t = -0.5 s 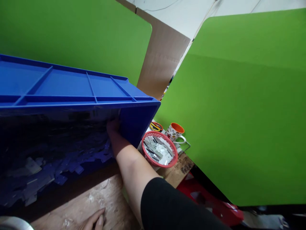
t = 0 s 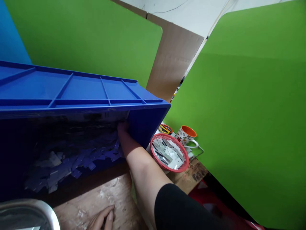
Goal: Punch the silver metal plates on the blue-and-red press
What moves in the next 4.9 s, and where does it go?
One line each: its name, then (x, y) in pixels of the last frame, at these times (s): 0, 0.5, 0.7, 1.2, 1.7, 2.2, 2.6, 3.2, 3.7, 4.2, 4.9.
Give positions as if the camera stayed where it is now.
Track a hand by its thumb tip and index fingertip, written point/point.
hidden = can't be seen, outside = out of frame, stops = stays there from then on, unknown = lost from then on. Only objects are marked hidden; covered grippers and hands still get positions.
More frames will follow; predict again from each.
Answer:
handful of silver metal plates: hidden hidden (114, 167) (109, 216) (116, 224) (113, 216) (110, 219) stops
right hand: (120, 119)/(121, 119) (123, 131)/(122, 128) (119, 156)/(118, 151) (120, 209)/(114, 201) (134, 193)/(128, 190) (140, 192)/(134, 183) (136, 227)/(129, 202) (133, 222)/(127, 219) (129, 218)/(126, 224) (123, 229)/(119, 219) (119, 224)/(115, 218)

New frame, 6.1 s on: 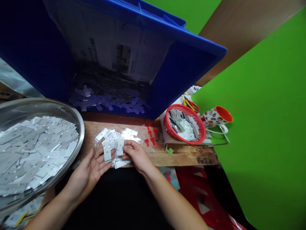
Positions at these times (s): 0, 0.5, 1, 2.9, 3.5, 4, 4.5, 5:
silver metal plate: (120, 146) (137, 145) (127, 145) hidden hidden hidden hidden hidden
silver metal plate: hidden hidden hidden hidden (124, 137) (101, 161) (98, 158) (99, 157)
right hand: (123, 146)/(124, 146) (129, 142)/(129, 143) (128, 144)/(127, 141) (117, 141)/(113, 135) (128, 140)/(131, 143) (131, 153)/(128, 155) (119, 145)/(118, 143) (114, 148)/(114, 145)

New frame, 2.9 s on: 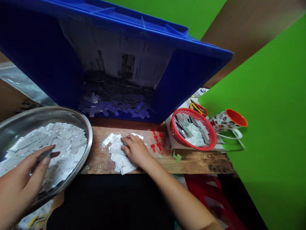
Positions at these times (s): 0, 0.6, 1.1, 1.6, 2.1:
silver metal plate: hidden (130, 143) (108, 167) (105, 164) (105, 162)
right hand: (123, 147)/(119, 140) (134, 146)/(137, 149) (137, 159)/(134, 161) (125, 151)/(124, 148) (120, 153)/(120, 150)

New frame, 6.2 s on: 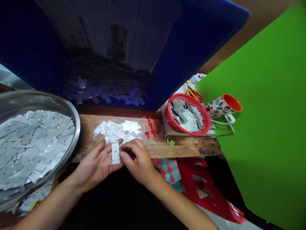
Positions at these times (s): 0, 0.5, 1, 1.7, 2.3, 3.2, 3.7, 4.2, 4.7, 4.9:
silver metal plate: (115, 153) (87, 151) hidden hidden hidden hidden hidden hidden hidden hidden
silver metal plate: hidden hidden hidden (112, 156) (118, 153) (112, 150) (108, 150) (103, 147) (104, 146) (102, 152)
silver metal plate: hidden hidden hidden hidden (141, 141) (120, 157) (119, 147) (118, 149) (117, 150) (115, 151)
left hand: (109, 141)/(123, 139) (84, 145)/(90, 133) (110, 170)/(116, 156) (113, 147)/(119, 146) (112, 143)/(123, 144) (122, 150)/(122, 146) (115, 149)/(116, 147) (114, 148)/(110, 143) (113, 146)/(110, 143) (106, 143)/(108, 142)
right hand: (122, 152)/(121, 148) (132, 146)/(130, 143) (136, 141)/(135, 137) (136, 150)/(135, 149) (144, 144)/(144, 143) (125, 149)/(120, 144) (124, 148)/(126, 155) (126, 143)/(118, 150) (122, 147)/(117, 151) (121, 148)/(114, 153)

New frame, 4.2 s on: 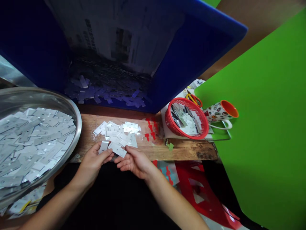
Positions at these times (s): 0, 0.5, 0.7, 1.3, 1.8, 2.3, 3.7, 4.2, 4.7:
silver metal plate: (103, 148) (104, 147) (102, 152) (106, 154) (106, 152) (106, 151) (111, 151) (111, 152) (99, 156)
silver metal plate: (118, 150) (117, 151) (115, 152) (124, 148) (123, 149) (124, 147) (120, 150) (118, 151) (103, 163)
left hand: (114, 149)/(110, 144) (114, 147)/(110, 143) (107, 144)/(109, 142) (107, 146)/(114, 143) (110, 146)/(115, 143) (99, 140)/(114, 140) (101, 142)/(113, 139) (100, 142)/(113, 140) (103, 159)/(98, 142)
right hand: (126, 145)/(118, 152) (122, 148)/(117, 152) (121, 149)/(114, 154) (127, 149)/(120, 151) (126, 152)/(119, 151) (127, 148)/(120, 150) (121, 153)/(120, 152) (120, 154)/(119, 153) (118, 161)/(117, 161)

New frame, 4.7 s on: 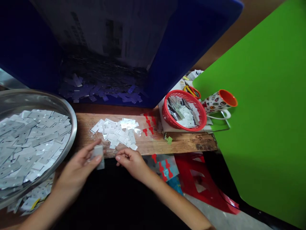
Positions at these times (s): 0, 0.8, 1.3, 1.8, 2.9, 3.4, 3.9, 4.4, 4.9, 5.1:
silver metal plate: hidden (129, 143) (120, 146) hidden hidden hidden hidden hidden hidden hidden
silver metal plate: hidden hidden hidden hidden hidden (113, 150) (112, 152) (104, 150) hidden hidden
silver metal plate: hidden hidden hidden hidden hidden hidden (125, 135) (112, 156) hidden hidden
left hand: (100, 156)/(95, 140) (124, 144)/(126, 139) (118, 144)/(118, 141) unknown
right hand: (116, 157)/(115, 157) (132, 141)/(131, 148) (133, 142)/(130, 146) (133, 144)/(133, 145) (128, 145)/(128, 141) (127, 144)/(125, 144) (129, 139)/(128, 141) (120, 152)/(117, 155) (124, 143)/(126, 134) (131, 138)/(131, 135)

